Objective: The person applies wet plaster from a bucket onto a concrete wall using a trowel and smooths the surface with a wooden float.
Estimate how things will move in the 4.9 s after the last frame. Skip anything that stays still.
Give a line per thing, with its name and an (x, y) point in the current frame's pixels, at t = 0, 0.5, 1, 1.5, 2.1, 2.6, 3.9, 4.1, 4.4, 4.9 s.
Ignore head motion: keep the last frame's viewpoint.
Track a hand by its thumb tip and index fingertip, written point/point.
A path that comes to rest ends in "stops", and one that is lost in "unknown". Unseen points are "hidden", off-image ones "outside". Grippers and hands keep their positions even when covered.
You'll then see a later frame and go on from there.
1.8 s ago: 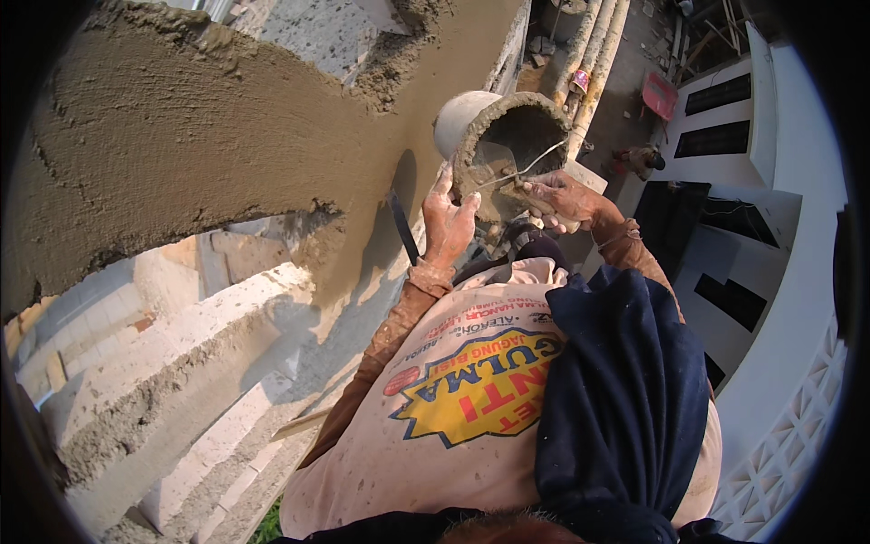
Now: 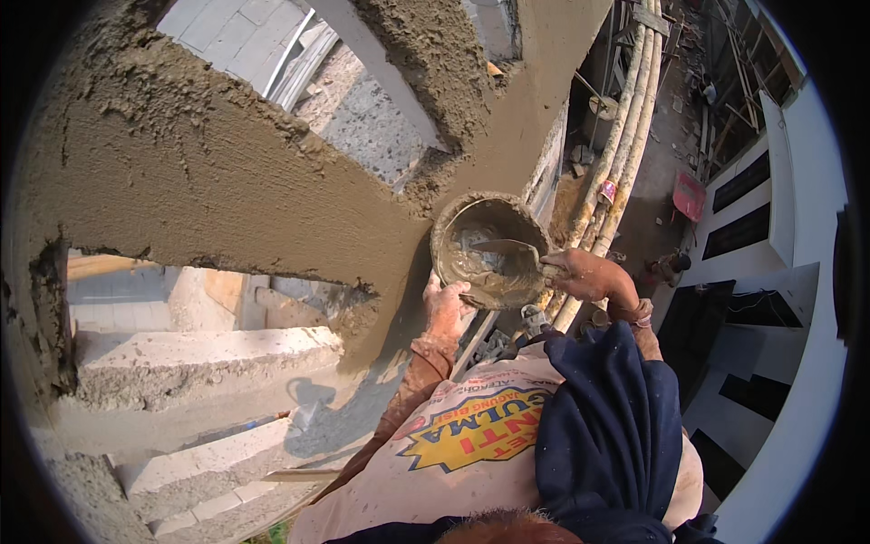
plaster bucket with wire handle: (489, 250) (516, 252) (524, 260) (484, 244) (459, 242) (520, 259) (494, 237) (486, 250) (460, 251) (467, 248)
metal trowel: (523, 253) (536, 272) (518, 304) (539, 103) outside (526, 250) (515, 275) (522, 181) hidden hidden
left hand: (467, 286)/(454, 261) (487, 291)/(473, 256) (485, 294)/(478, 262) (461, 283)/(465, 274) (459, 294)/(454, 276) (483, 289)/(468, 261) (461, 276)/(462, 270) (454, 286)/(453, 277) (459, 295)/(458, 284) (455, 292)/(447, 278)
right hand: (552, 278)/(545, 263) (542, 286)/(546, 277) (533, 295)/(517, 300) (573, 168)/(529, 129) outside (542, 289)/(545, 284) (547, 288)/(522, 291) (557, 223)/(515, 202) unknown

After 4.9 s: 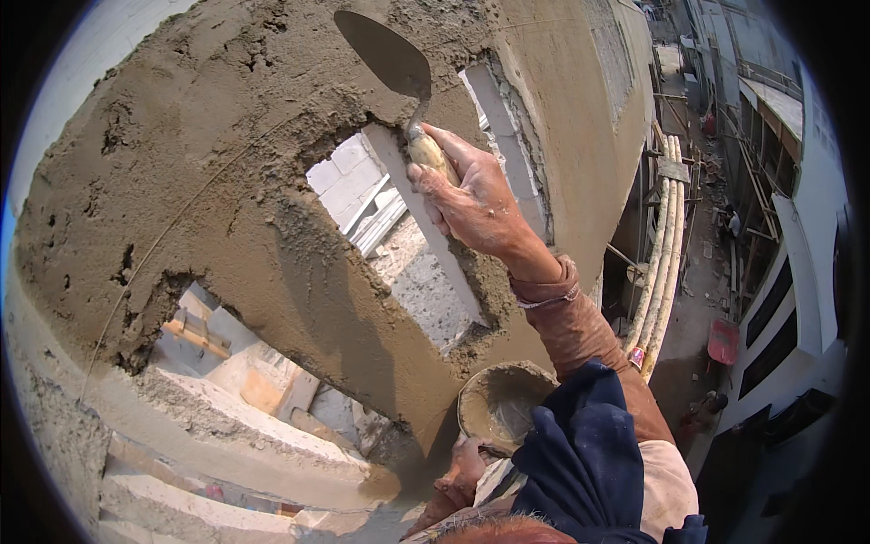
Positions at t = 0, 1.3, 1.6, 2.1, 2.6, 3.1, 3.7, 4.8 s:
plaster bucket with wire handle: (503, 405) (516, 453) (558, 463) (620, 469) (617, 526) (602, 528) hidden hidden
metal trowel: (412, 92) (539, 433) (579, 441) (656, 452) (648, 525) (631, 519) hidden (547, 437)
left hand: (486, 440)/(481, 429) (483, 494)/(458, 476) (400, 481)/(389, 470) (331, 432)/(333, 428) (332, 478)/(333, 479) (383, 527)/(382, 529) (391, 505)/(390, 506) (351, 422)/(348, 417)
right hand: (424, 168)/(431, 134) (516, 456)/(517, 450) (558, 465)/(559, 466) (633, 469)/(634, 472) (627, 534)/(626, 538) (616, 524)/(618, 527) (619, 534)/(618, 538) (574, 460)/(566, 453)

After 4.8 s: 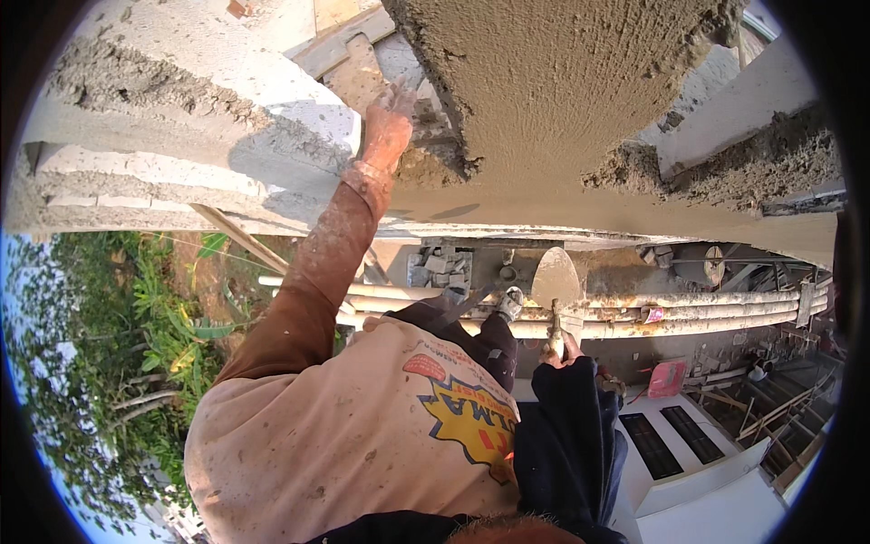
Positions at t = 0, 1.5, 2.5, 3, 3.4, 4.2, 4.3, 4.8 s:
wooden float: hidden hidden (512, 223) (583, 39) hidden hidden hidden (680, 226)
left hand: (399, 95)/(401, 86) (321, 171)/(324, 165) (315, 136)/(318, 126) (303, 136)/(307, 125) (238, 157)/(237, 148) (174, 183)/(196, 103) (175, 136)/(205, 57) outside
right hand: (545, 348)/(548, 331) (462, 73)/(473, 67) (499, 304)/(523, 289) (542, 132)/(572, 128) unknown

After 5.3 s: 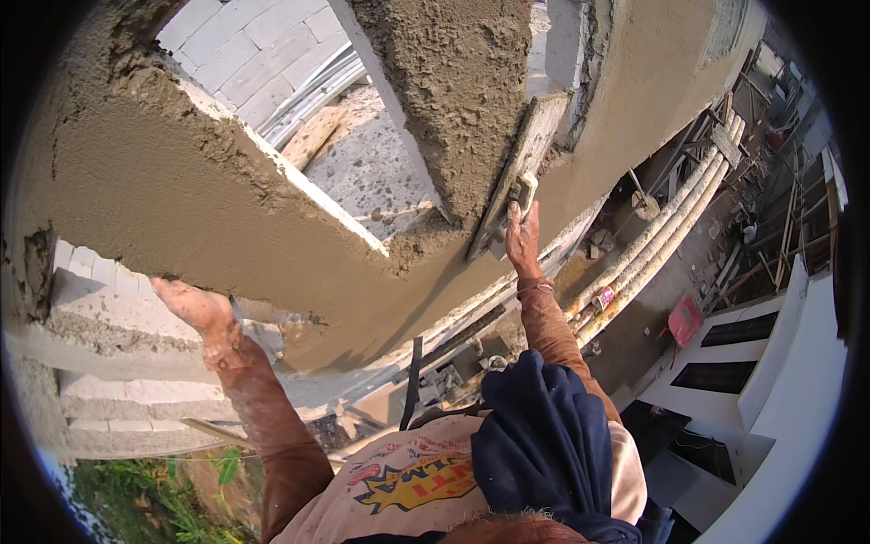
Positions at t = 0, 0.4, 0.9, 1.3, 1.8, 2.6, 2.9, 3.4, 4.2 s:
wooden float: (519, 177) (501, 40) (502, 168) (513, 18) (507, 62) (492, 163) (503, 52) (508, 182) (497, 124)
left hand: (151, 279)/(155, 248) (152, 275)/(158, 243) (150, 280)/(155, 250) (157, 275)/(164, 246) (167, 270)/(175, 242) (152, 270)/(157, 238) (150, 264)/(160, 230) (140, 285)/(145, 257) (140, 272)/(146, 240)
right hand: (515, 202)/(521, 201) (511, 37)/(536, 44) (503, 204)/(512, 190) (515, 52)/(542, 54) (502, 111)/(521, 102) (494, 206)/(502, 188) outside (497, 220)/(511, 204) (506, 37)/(519, 16)

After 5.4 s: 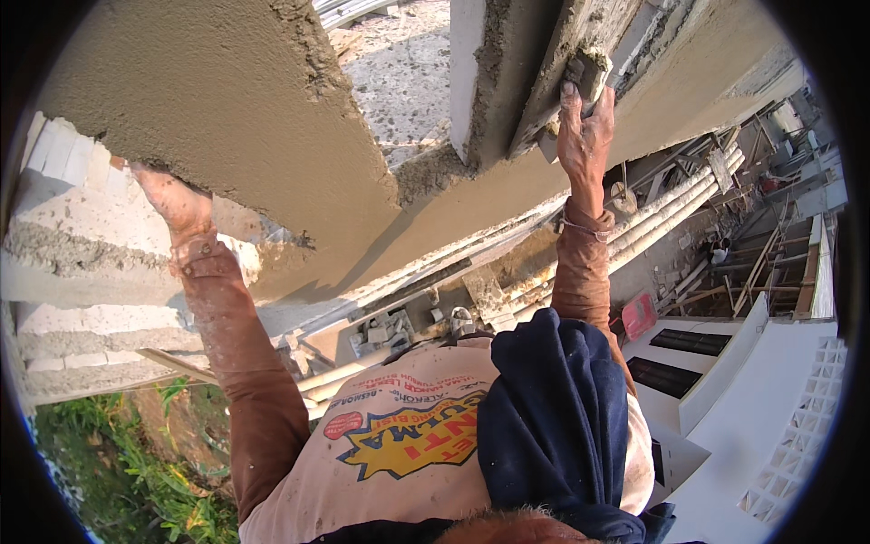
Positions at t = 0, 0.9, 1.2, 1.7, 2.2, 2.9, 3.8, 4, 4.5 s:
wooden float: (578, 57) outside outside hidden hidden hidden hidden hidden hidden
left hand: (128, 160)/(149, 124) (145, 171)/(159, 131) (150, 166)/(168, 123) (154, 158)/(170, 116) (160, 148)/(178, 108) (157, 147)/(177, 102) (149, 164)/(164, 125) (154, 162)/(168, 123) (143, 174)/(155, 135)
right hand: (568, 90)/(577, 86) outside outside outside outside unknown

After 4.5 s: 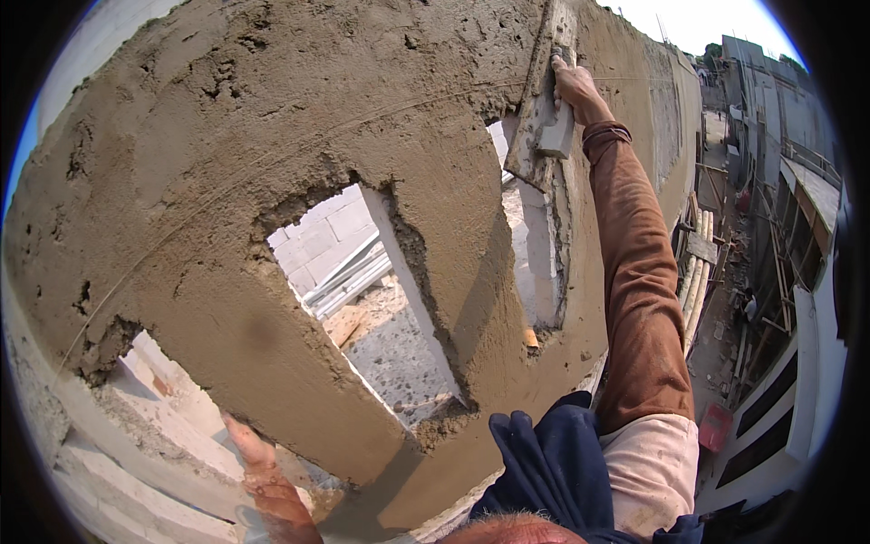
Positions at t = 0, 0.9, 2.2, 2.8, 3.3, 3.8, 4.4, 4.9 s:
wooden float: (546, 92) (504, 87) (364, 49) (458, 48) (205, 108) (425, 93) (511, 333) (475, 226)
left hand: (215, 411)/(222, 385) (212, 418)/(218, 394) (212, 410)/(216, 386) (221, 405)/(227, 380) (245, 390)/(254, 363) (234, 388)/(244, 363) (225, 406)/(235, 380) (217, 398)/(225, 373)
right hand: (557, 54)/(559, 79) (491, 26)/(492, 6) (357, 8)/outside (481, 58)/(490, 22) (212, 102)/(217, 55) (313, 17)/outside (508, 352)/(520, 335) (450, 117)/(477, 112)

